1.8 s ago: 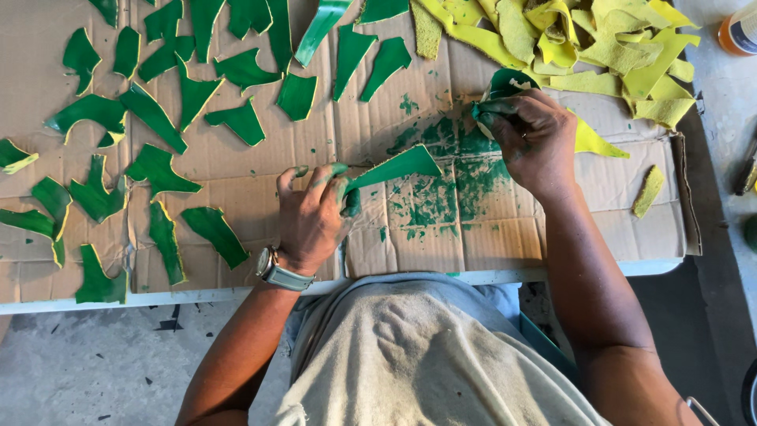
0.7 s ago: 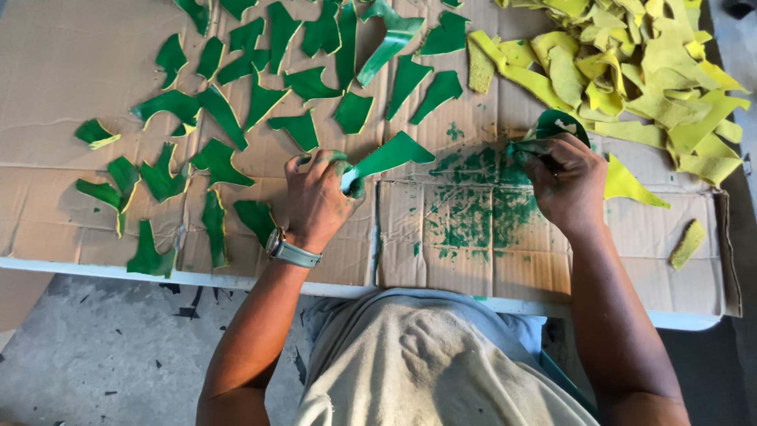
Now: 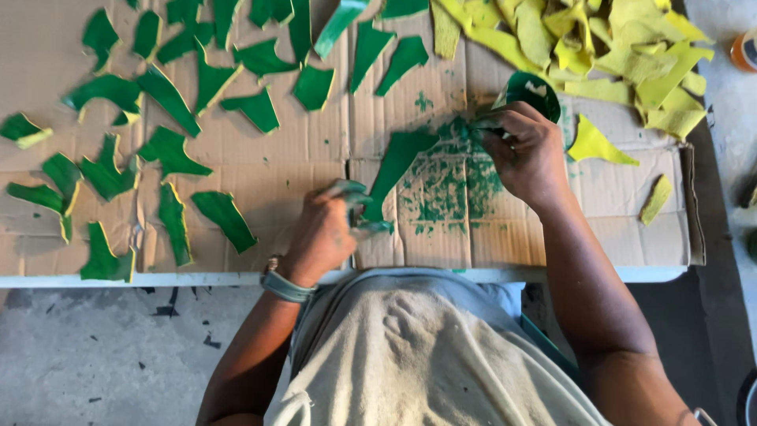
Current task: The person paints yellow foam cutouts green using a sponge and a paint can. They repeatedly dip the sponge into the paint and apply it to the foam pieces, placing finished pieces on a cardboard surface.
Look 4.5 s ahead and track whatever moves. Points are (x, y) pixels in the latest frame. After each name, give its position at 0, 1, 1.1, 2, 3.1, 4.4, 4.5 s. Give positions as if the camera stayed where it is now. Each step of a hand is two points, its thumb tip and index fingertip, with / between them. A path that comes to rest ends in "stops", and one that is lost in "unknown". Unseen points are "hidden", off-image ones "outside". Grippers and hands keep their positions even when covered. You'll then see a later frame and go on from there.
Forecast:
small paint-soaked sponge: (479, 128) (427, 135) (443, 119) (455, 126) (492, 147) hidden hidden
long tapered green foam cutout: (394, 163) (384, 159) (385, 158) (334, 120) (354, 121) stops
small five-sided green foam cutout: (313, 88) (313, 88) (313, 88) (313, 88) (433, 174) (434, 169) (434, 162)
left hand: (376, 228)/(365, 204) (360, 217)/(361, 210) (362, 218)/(362, 207) (317, 154)/(292, 135) (407, 174)/(418, 160) (406, 198)/(414, 164) (400, 192)/(417, 163)
right hand: (482, 140)/(481, 127) (432, 131)/(433, 113) (445, 130)/(447, 112) (459, 132)/(463, 122) (501, 158)/(496, 149) (452, 174)/(450, 164) (452, 189)/(451, 179)

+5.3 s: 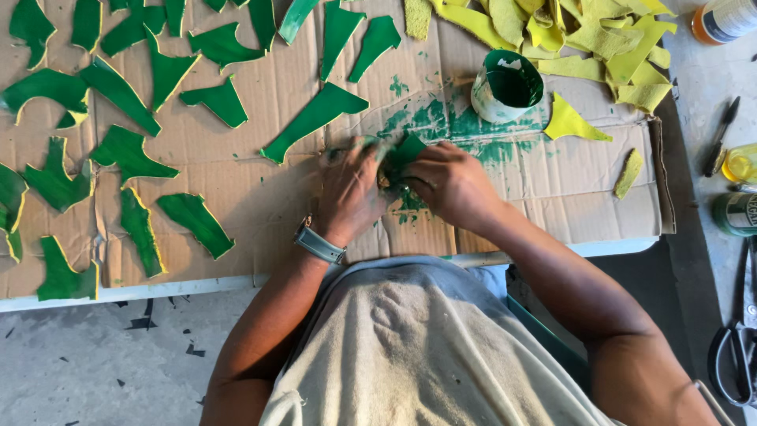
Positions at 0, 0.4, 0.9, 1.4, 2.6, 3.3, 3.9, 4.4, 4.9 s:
small paint-soaked sponge: (399, 181) (457, 98) (458, 102) (476, 106) (559, 77) (490, 120) hidden hidden hidden
small five-sided green foam cutout: (405, 155) (413, 158) (301, 100) (277, 72) stops
jagged green foam cutout: (222, 45) (222, 45) (222, 45) (222, 45) (259, 27) (400, 143) (382, 133) (383, 146) (380, 142)
left hand: (396, 189)/(381, 134) (412, 197)/(379, 142) (331, 126)/(294, 99) (209, 92)/(189, 73) (221, 20)/(216, 6) (369, 179)/(372, 137) (355, 186)/(364, 162) (353, 182)/(349, 147) (351, 182)/(348, 144)
right hand: (416, 185)/(412, 175) (463, 109)/(459, 93) (465, 116)/(467, 105) (483, 114)/(481, 107) (564, 78)/(576, 72) (500, 130)/(497, 123) (393, 154)/(391, 144) (397, 134)/(394, 126) (402, 142)/(398, 132)

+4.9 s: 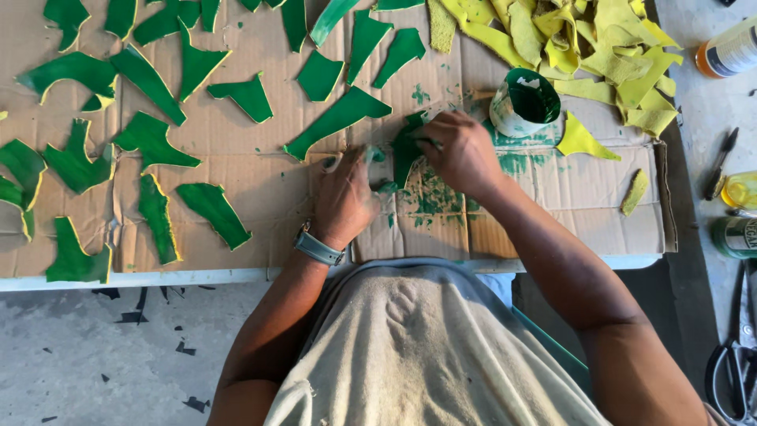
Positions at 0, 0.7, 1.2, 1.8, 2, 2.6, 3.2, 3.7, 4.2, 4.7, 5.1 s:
small paint-soaked sponge: hidden hidden hidden (455, 80) (471, 110) (493, 119) (474, 118) (506, 70) (570, 92) (461, 153) (453, 135)
jagged green foam cutout: (407, 147) (404, 144) (406, 140) (429, 138) (435, 137) (353, 49) (313, 30) stops
three-pointed green foam cutout: (198, 63) (198, 63) (198, 63) (198, 63) (198, 63) (198, 63) (198, 63) (115, 49) (362, 56) (442, 146) (430, 158)
left hand: (367, 184)/(368, 147) (378, 189)/(375, 146) (371, 184)/(372, 148) (392, 186)/(383, 144) (418, 171)/(394, 137) (337, 95)/(305, 74) (184, 78)/(171, 66) (151, 84)/(150, 76) (340, 105)/(333, 98) (384, 187)/(391, 149) (380, 185)/(385, 137)
right hand: (421, 148)/(418, 138) (433, 158)/(429, 147) (411, 173)/(407, 164) (463, 91)/(461, 77) (476, 125)/(483, 112) (495, 130)/(497, 116) (487, 132)/(487, 113) (524, 81)/(526, 62) (571, 103)/(578, 91) (468, 161)/(462, 152) (436, 146)/(436, 137)

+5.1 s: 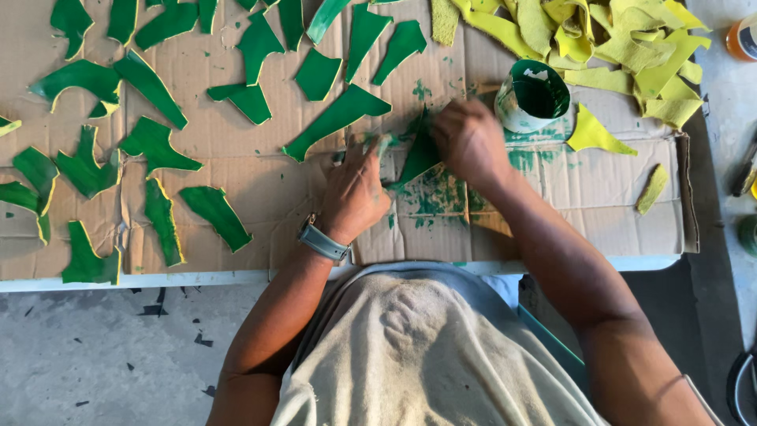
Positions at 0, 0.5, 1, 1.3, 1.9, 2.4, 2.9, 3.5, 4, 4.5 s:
small paint-soaked sponge: (445, 130) (435, 109) (426, 88) (444, 99) (496, 84) (486, 103) (493, 55) (551, 66) (543, 62) (549, 76)
three-pointed green foam cutout: (420, 155) (417, 146) (423, 151) (411, 141) (242, 53) (165, 67) stops
branched green foam cutout: (154, 144) (154, 144) (154, 144) (154, 144) (154, 144) (154, 144) (154, 144) (154, 144) (136, 147) (241, 96)
left hand: (375, 184)/(379, 136) (375, 180)/(376, 134) (377, 185)/(381, 157) (403, 187)/(382, 146) (230, 116)/(220, 90) (131, 76)/(113, 73) (144, 74)/(135, 61) (142, 178)/(127, 159) (138, 152)/(123, 144) (218, 95)/(229, 84)
right hand: (429, 143)/(429, 133) (447, 150)/(445, 144) (437, 94)/(432, 85) (448, 107)/(452, 93) (507, 99)/(509, 89) (491, 107)/(496, 102) (538, 70)/(539, 56) (542, 89)/(545, 83) (556, 75)/(563, 61) (557, 87)/(560, 69)

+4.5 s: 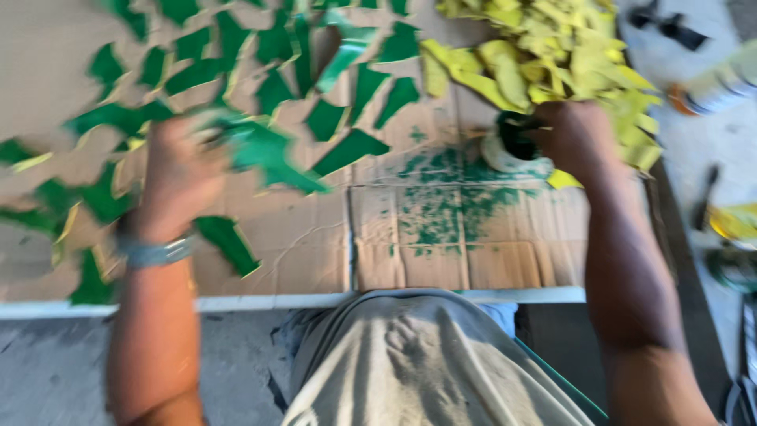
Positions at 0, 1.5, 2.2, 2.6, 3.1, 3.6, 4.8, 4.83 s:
small paint-soaked sponge: (524, 124) (425, 155) (427, 237) (393, 168) (408, 165) (424, 161) (454, 204) (456, 200)
branched green foam cutout: (263, 151) (402, 178) (404, 179) (396, 195) (398, 178) (403, 187) (376, 210) (366, 211)
left hand: (225, 142)/(235, 132) (376, 230)/(371, 187) (377, 232)/(363, 176) (388, 230)/(369, 177) (388, 231)/(368, 181) (361, 229)/(366, 181) (346, 219)/(357, 206) (333, 219)/(344, 206)
right hand: (532, 134)/(533, 118) (430, 173)/(425, 165) (429, 238)/(422, 232) (401, 176)/(396, 167) (413, 191)/(407, 184) (430, 168)/(428, 158) (465, 207)/(464, 201) (467, 205)/(466, 200)

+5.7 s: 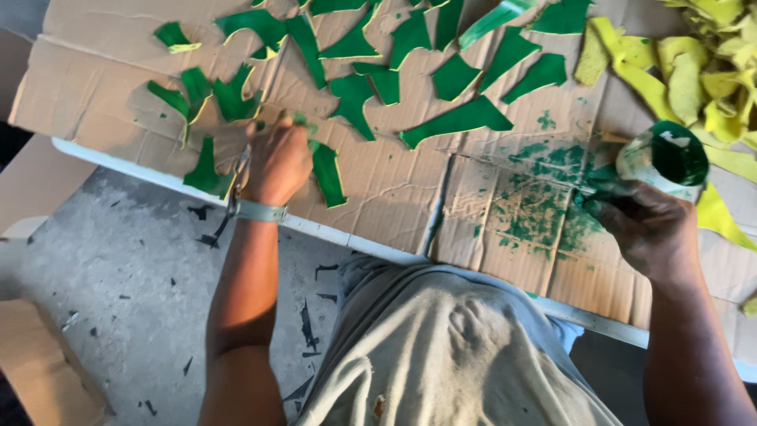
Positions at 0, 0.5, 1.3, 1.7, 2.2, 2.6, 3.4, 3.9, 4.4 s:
small paint-soaked sponge: (594, 199) (668, 157) (486, 222) (490, 226) (496, 233) (508, 162) hidden hidden (535, 124)
boot-shaped green foam cutout: (326, 172) (386, 196) (502, 187) (497, 197) (502, 188) (502, 195) (500, 190) (505, 185) (507, 189)
left hand: (301, 146)/(299, 141) (365, 176)/(372, 164) (460, 232)/(471, 195) (456, 229)/(467, 216) (464, 225)/(469, 198) (459, 228)/(472, 210) (461, 221)/(470, 209) (465, 220)/(464, 190) (475, 224)/(470, 191)
right hand: (596, 206)/(597, 195) (668, 170)/(673, 156) (504, 230)/(500, 226) (514, 178)/(516, 172) (506, 246)/(500, 233) (522, 164)/(519, 158) (518, 201)/(517, 200) (503, 234)/(498, 227) (543, 126)/(540, 119)

